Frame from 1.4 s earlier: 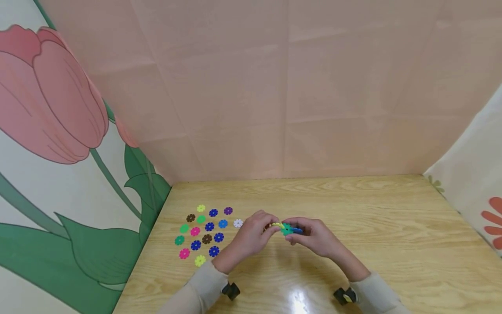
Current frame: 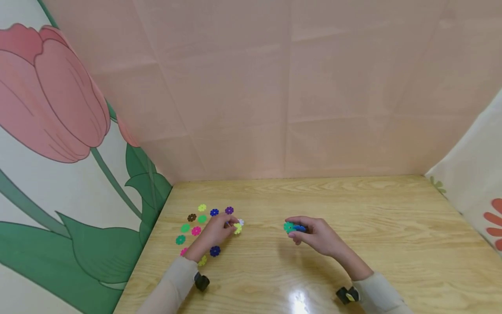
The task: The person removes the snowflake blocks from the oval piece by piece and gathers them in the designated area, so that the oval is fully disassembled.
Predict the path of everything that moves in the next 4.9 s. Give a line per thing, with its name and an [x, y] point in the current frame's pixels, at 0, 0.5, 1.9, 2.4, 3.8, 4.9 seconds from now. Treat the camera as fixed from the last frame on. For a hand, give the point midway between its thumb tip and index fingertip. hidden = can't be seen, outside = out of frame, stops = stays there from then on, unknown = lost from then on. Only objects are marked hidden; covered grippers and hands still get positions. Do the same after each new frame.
green snowflake block: [289, 228] [290, 229] [281, 229] [279, 232] [248, 246] [235, 255]
light blue snowflake block: [300, 229] [301, 229] [291, 229] [289, 232] [269, 216] [247, 212]
left hand: [247, 226] [245, 232] [286, 227] [291, 236] [259, 246] [245, 254]
right hand: [297, 228] [297, 229] [295, 229] [295, 233] [280, 216] [258, 210]

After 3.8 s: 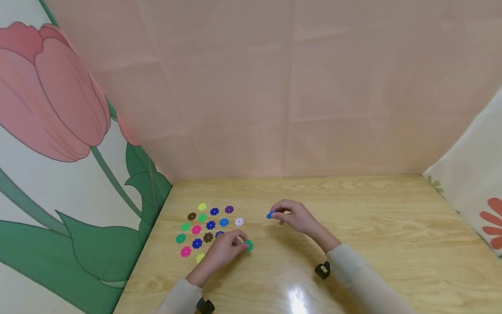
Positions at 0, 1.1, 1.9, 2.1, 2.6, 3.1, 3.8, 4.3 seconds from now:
green snowflake block: [249, 245] [235, 254] stops
light blue snowflake block: [270, 215] [247, 211] [244, 208] [243, 208] [241, 210] stops
left hand: [259, 245] [245, 253] [245, 252] [244, 251] [243, 251] [242, 250] [244, 245] [253, 230]
right hand: [280, 215] [258, 209] [254, 208] [253, 208] [250, 208] [248, 209] [251, 208] [268, 203]

